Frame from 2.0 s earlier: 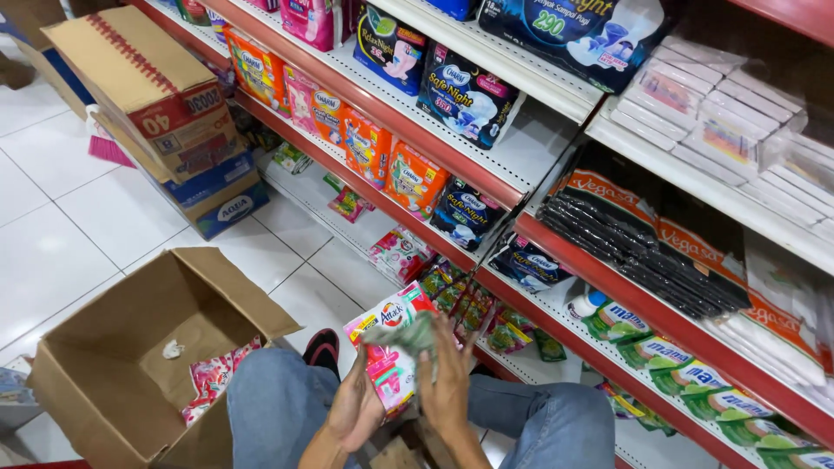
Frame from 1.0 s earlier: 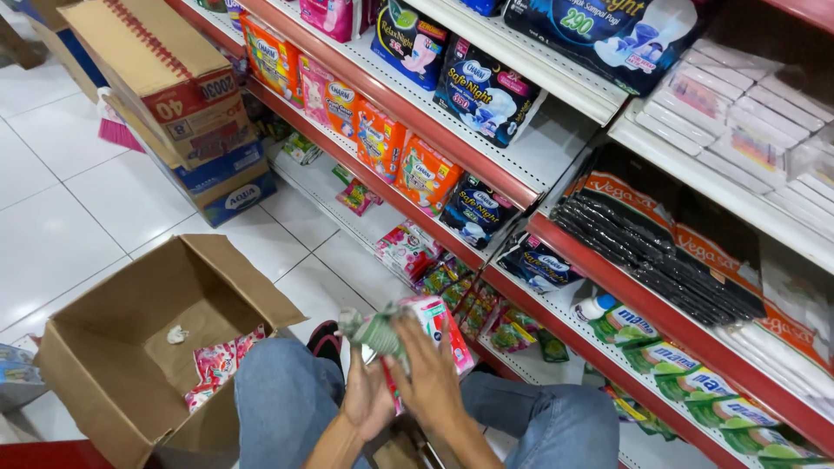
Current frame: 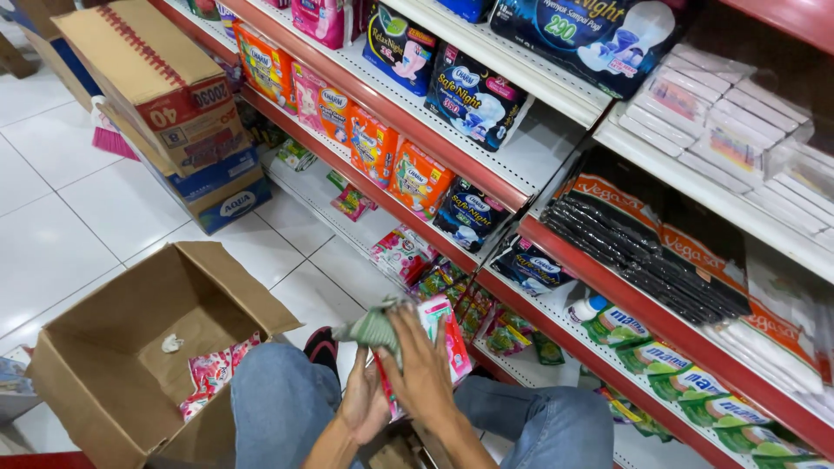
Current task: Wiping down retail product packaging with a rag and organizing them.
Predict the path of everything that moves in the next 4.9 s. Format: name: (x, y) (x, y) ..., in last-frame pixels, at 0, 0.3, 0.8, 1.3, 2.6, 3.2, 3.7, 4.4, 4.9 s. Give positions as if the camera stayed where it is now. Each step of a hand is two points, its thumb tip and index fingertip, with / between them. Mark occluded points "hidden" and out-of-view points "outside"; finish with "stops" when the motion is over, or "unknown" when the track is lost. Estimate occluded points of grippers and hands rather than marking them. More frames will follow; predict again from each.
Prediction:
pink and white detergent sachet pack: (417, 352) (385, 340) (397, 368) (387, 356) (384, 331) (371, 350) (386, 363) (389, 367) (405, 339)
green checked rag: (375, 328) (443, 344) (433, 301) (428, 311) (387, 380) (416, 355) (414, 315) (423, 325) (354, 341)
left hand: (361, 346)/(399, 337) (324, 324)/(385, 318) (384, 346)/(416, 339) (355, 343)/(394, 335) (335, 329)/(380, 318) (328, 336)/(374, 326) (350, 340)/(395, 336) (370, 345)/(404, 339) (352, 340)/(384, 333)
right hand: (380, 357)/(392, 313) (432, 349)/(443, 328) (426, 336)/(446, 300) (417, 355)/(425, 318) (398, 414)/(391, 368) (406, 383)/(420, 343) (405, 334)/(422, 301) (407, 354)/(429, 317) (362, 376)/(366, 327)

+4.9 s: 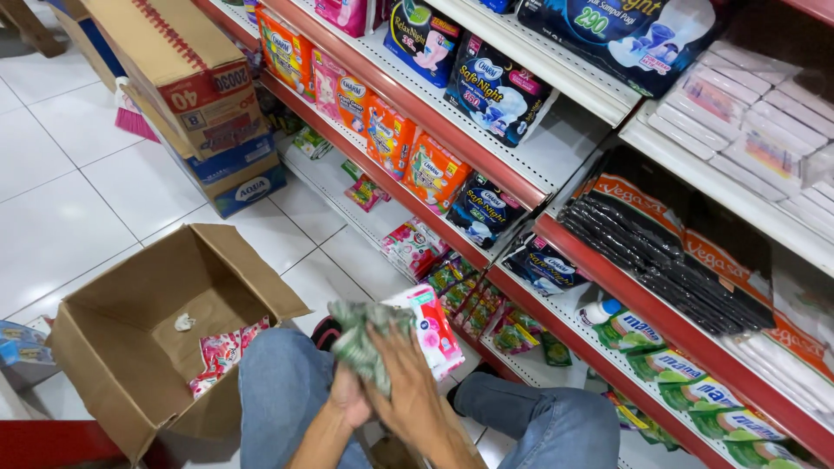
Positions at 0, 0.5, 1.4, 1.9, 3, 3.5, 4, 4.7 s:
pink and white detergent sachet pack: (414, 339) (396, 359) (390, 344) (390, 346) (402, 374) (410, 373) (405, 370) (413, 349)
green checked rag: (365, 339) (391, 324) (411, 351) (443, 329) (425, 322) (440, 306) (449, 318) (366, 388)
left hand: (362, 338)/(394, 332) (362, 336)/(396, 336) (347, 333)/(388, 323) (349, 330)/(391, 321) (374, 338)/(412, 336) (383, 338)/(419, 339) (382, 339)/(428, 336) (374, 337)/(411, 334)
right hand: (370, 373)/(377, 325) (389, 342)/(399, 300) (405, 381)/(423, 340) (426, 348)/(444, 317) (422, 350)/(432, 315) (428, 330)/(450, 296) (443, 338)/(459, 314) (373, 432)/(371, 379)

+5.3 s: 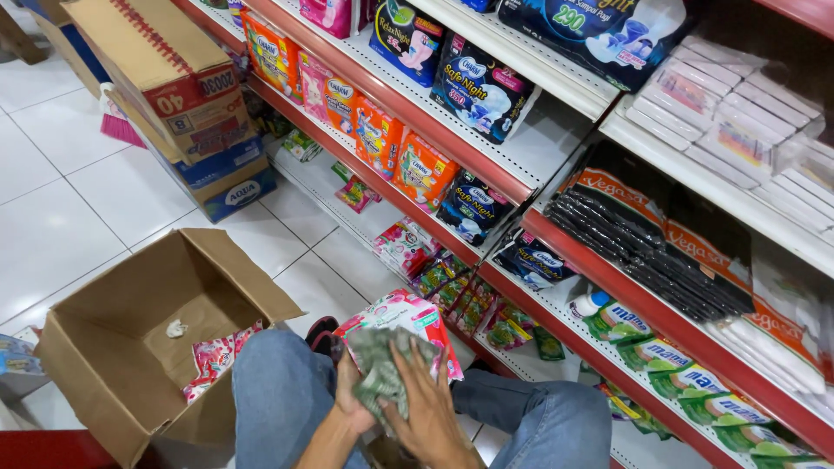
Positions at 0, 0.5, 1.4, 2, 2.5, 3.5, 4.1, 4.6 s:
pink and white detergent sachet pack: (401, 339) (386, 352) (321, 302) (348, 306) (370, 319) (419, 324) (404, 346) (429, 319)
green checked rag: (384, 367) (435, 391) (474, 387) (463, 374) (471, 422) (470, 371) (470, 389) (400, 333)
left hand: (353, 335)/(398, 332) (341, 330)/(386, 316) (304, 310)/(355, 289) (318, 259)/(317, 266) (353, 308)/(336, 312) (383, 371)/(392, 341) (355, 313)/(393, 309) (378, 325)/(411, 320)
right hand: (381, 402)/(398, 345) (440, 365)/(433, 358) (475, 372)/(480, 352) (458, 360)/(464, 346) (476, 418)/(481, 402) (480, 336)/(465, 323) (447, 398)/(437, 380) (399, 362)/(430, 311)

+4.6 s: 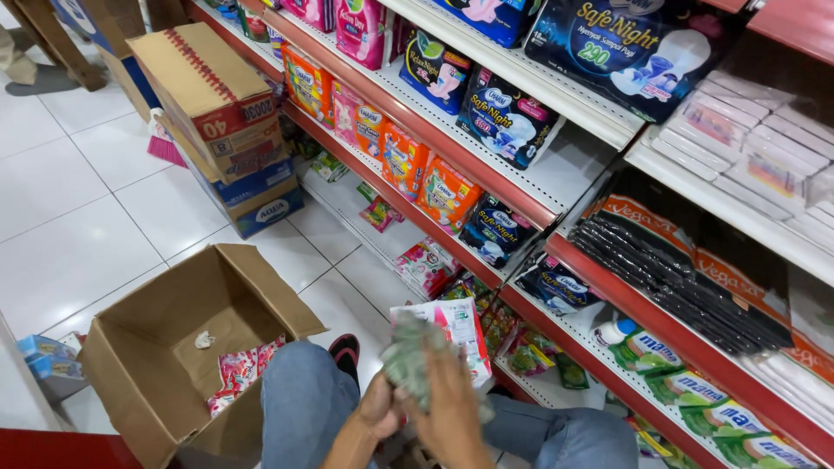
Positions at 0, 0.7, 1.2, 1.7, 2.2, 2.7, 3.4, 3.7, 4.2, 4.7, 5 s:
pink and white detergent sachet pack: (443, 345) (435, 351) (437, 356) (433, 349) (420, 348) (434, 346) (409, 365) (412, 366) (409, 377) (432, 351) (395, 358)
green checked rag: (414, 361) (389, 351) (386, 390) (404, 382) (447, 381) (399, 362) (478, 381) (466, 324) (407, 314) (385, 344) (434, 331)
left hand: (392, 350)/(426, 346) (386, 364)/(416, 358) (387, 366)/(416, 360) (395, 361)/(421, 358) (382, 336)/(423, 332) (373, 351)/(417, 343) (356, 327)/(410, 329) (370, 341)/(427, 342) (385, 354)/(417, 349) (380, 357)/(407, 352) (362, 344)/(399, 337)
right hand: (412, 390)/(444, 339) (387, 385)/(398, 338) (393, 421)/(402, 368) (404, 401)/(427, 357) (424, 399)/(455, 368) (391, 392)/(407, 346) (471, 350)/(465, 339) (452, 337)/(471, 319) (404, 334)/(418, 303) (385, 371)/(394, 326) (426, 347)/(446, 319)

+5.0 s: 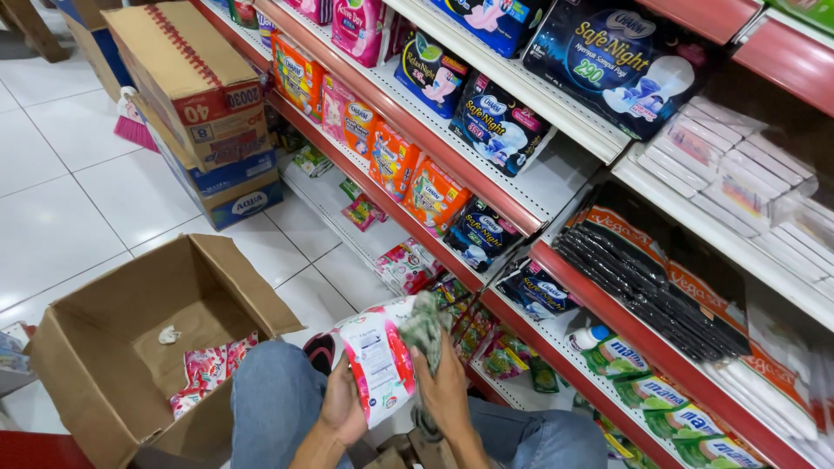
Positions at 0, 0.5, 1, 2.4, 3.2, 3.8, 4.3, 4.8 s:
pink and white detergent sachet pack: (384, 358) (418, 366) (382, 379) (401, 386) (401, 377) (401, 366) (400, 382) (419, 364)
green checked rag: (425, 334) (481, 351) (412, 322) (438, 337) (410, 331) (466, 345) (395, 334) (377, 350)
left hand: (352, 343)/(390, 338) (399, 368)/(420, 356) (373, 361)/(398, 362) (389, 360)/(418, 353) (377, 355)/(413, 353) (386, 361)/(415, 362) (382, 360)/(412, 363) (378, 374)/(393, 352)
right hand: (417, 349)/(437, 323) (479, 327)/(477, 318) (403, 349)/(414, 315) (413, 365)/(444, 329) (401, 355)/(410, 321) (467, 330)/(464, 319) (393, 359)/(402, 323) (379, 371)/(387, 333)

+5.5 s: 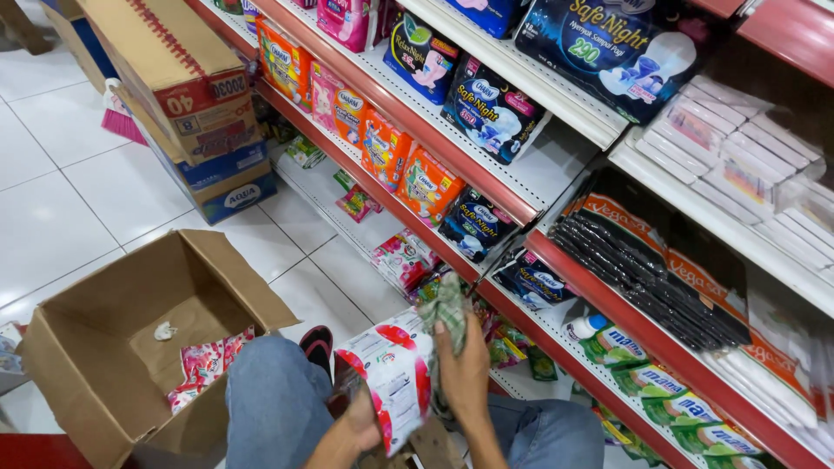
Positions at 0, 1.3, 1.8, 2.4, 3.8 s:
pink and white detergent sachet pack: (388, 375) (382, 363) (381, 349) (394, 369) (419, 374)
green checked rag: (446, 313) (425, 351) (403, 461) outside outside
left hand: (380, 354)/(417, 357) (357, 337)/(395, 335) (346, 326)/(382, 323) (349, 341)/(391, 345) (373, 352)/(395, 347)
right hand: (440, 328)/(454, 313) (420, 373)/(440, 338) outside/(405, 442) (433, 393)/(415, 350) (466, 292)/(478, 279)

